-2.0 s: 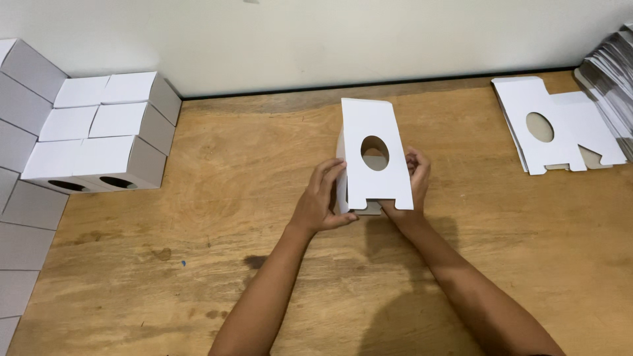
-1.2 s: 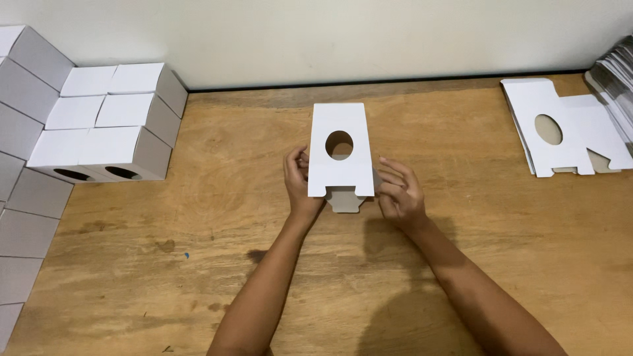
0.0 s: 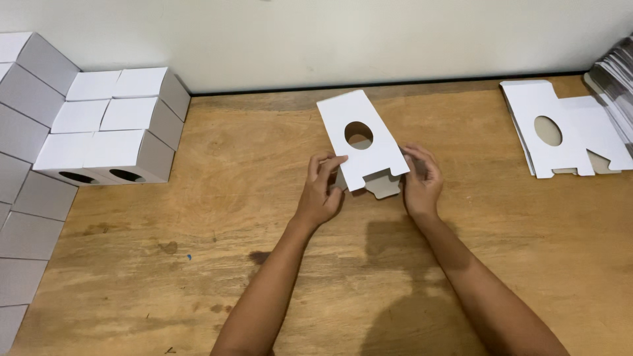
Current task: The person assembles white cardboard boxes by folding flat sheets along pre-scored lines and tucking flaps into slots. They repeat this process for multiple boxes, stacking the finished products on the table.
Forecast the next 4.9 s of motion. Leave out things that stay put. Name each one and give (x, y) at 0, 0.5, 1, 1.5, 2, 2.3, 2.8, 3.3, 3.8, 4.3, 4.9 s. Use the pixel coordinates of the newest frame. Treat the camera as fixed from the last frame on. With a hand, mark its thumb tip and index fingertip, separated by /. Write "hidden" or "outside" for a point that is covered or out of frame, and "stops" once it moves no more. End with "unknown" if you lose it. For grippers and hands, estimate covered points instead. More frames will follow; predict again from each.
white cardboard box with oval window: (363, 144) (363, 149) (364, 145) (366, 150) (359, 148) (350, 150) (348, 161) (355, 159) (354, 161) (366, 159) (364, 159)
left hand: (334, 190)/(345, 156) (357, 193)/(344, 155) (341, 182)/(338, 149) (360, 193)/(339, 156) (362, 194)/(334, 158) (355, 187)/(325, 158) (325, 171)/(321, 161) (356, 196)/(329, 153) (354, 200)/(331, 154) (352, 207)/(346, 163) (360, 209)/(348, 165)
right hand: (407, 156)/(405, 151) (387, 174)/(389, 168) (394, 170)/(408, 163) (375, 188)/(384, 167) (360, 197)/(373, 165) (358, 200)/(370, 176) (354, 212)/(363, 183) (371, 205)/(380, 167) (366, 210)/(374, 174) (375, 180)/(390, 170) (381, 177)/(391, 190)

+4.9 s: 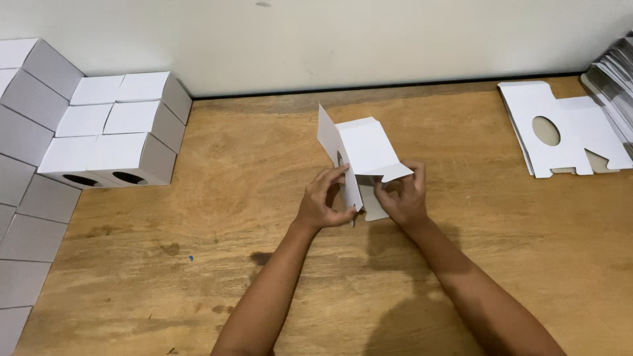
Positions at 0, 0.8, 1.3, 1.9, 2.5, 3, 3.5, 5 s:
white cardboard box with oval window: (363, 160) (360, 152) (355, 153) (355, 153) (362, 155) (340, 151) (344, 151) (347, 152)
left hand: (360, 209)/(347, 166) (341, 191)/(339, 157) (358, 198)/(334, 157) (356, 199)/(332, 160) (362, 198)/(343, 167) (345, 181)/(315, 161) (346, 179)/(321, 159) (356, 187)/(321, 147)
right hand: (380, 177)/(390, 190) (395, 186)/(392, 172) (394, 180)/(388, 174) (385, 182)/(385, 174) (394, 178)/(401, 172) (373, 185)/(373, 188) (359, 189)/(374, 163) (374, 182)/(380, 180)

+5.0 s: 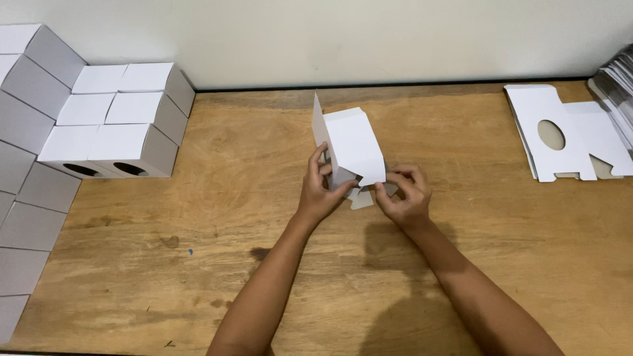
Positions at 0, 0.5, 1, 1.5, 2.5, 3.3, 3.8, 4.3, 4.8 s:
left hand: (358, 185)/(324, 143) (356, 181)/(325, 143) (356, 187)/(327, 142) (358, 189)/(330, 144) (355, 192)/(334, 146) (352, 188)/(332, 145) (353, 187)/(331, 145) (351, 184)/(328, 144) (341, 171)/(310, 139)
right hand: (378, 180)/(383, 178) (370, 179)/(383, 179) (369, 183)/(385, 184) (369, 185)/(386, 190) (372, 182)/(389, 189) (373, 180)/(381, 185) (373, 182)/(380, 189) (371, 183)/(384, 190) (367, 187)/(360, 184)

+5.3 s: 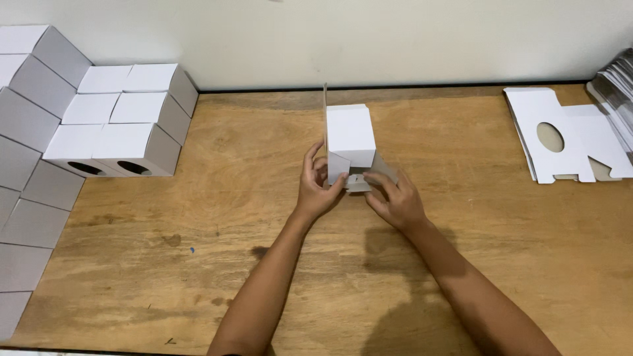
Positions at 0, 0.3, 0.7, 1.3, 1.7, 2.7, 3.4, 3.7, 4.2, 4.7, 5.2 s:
right hand: (366, 189)/(364, 172) (368, 185)/(370, 183) (365, 186)/(372, 186) (372, 181)/(380, 189) (372, 181)/(382, 186) (371, 182)/(382, 188) (371, 181)/(378, 184) (372, 181)/(374, 180) (373, 181)/(372, 176) (375, 181)/(374, 177) (376, 180)/(368, 177)

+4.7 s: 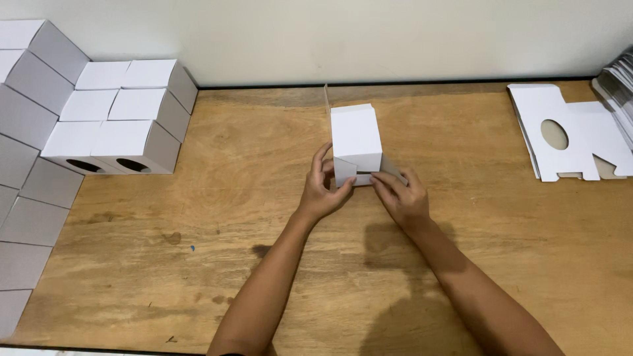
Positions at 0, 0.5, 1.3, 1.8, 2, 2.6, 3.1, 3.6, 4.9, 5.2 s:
left hand: (354, 181)/(332, 141) (351, 181)/(333, 142) (350, 174)/(327, 160) (354, 179)/(343, 164) (354, 181)/(345, 164) (360, 189)/(353, 168) (360, 187)/(354, 170) (361, 187)/(358, 179) stops
right hand: (376, 179)/(375, 175) (378, 178)/(369, 175) (367, 197)/(378, 165) (358, 201)/(373, 159) (359, 197)/(379, 156) (360, 191)/(387, 158) (365, 190)/(389, 161) (364, 188)/(391, 159) (367, 188)/(388, 159) (367, 188)/(387, 161)

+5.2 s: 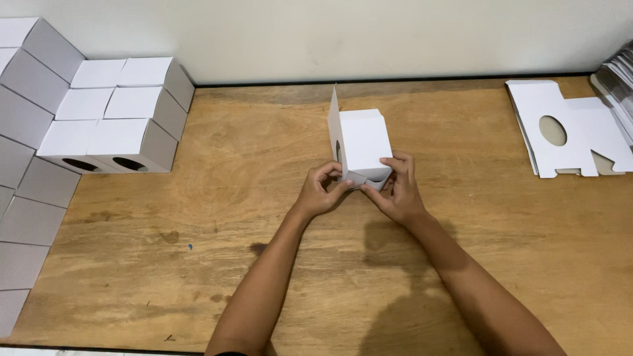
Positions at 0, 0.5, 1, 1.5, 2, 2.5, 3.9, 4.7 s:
right hand: (364, 185)/(384, 158) (363, 186)/(384, 159) (363, 190)/(386, 160) (364, 189)/(388, 159) (360, 188)/(383, 156) (364, 188)/(384, 158) (368, 182)/(384, 155) (366, 184)/(395, 149)

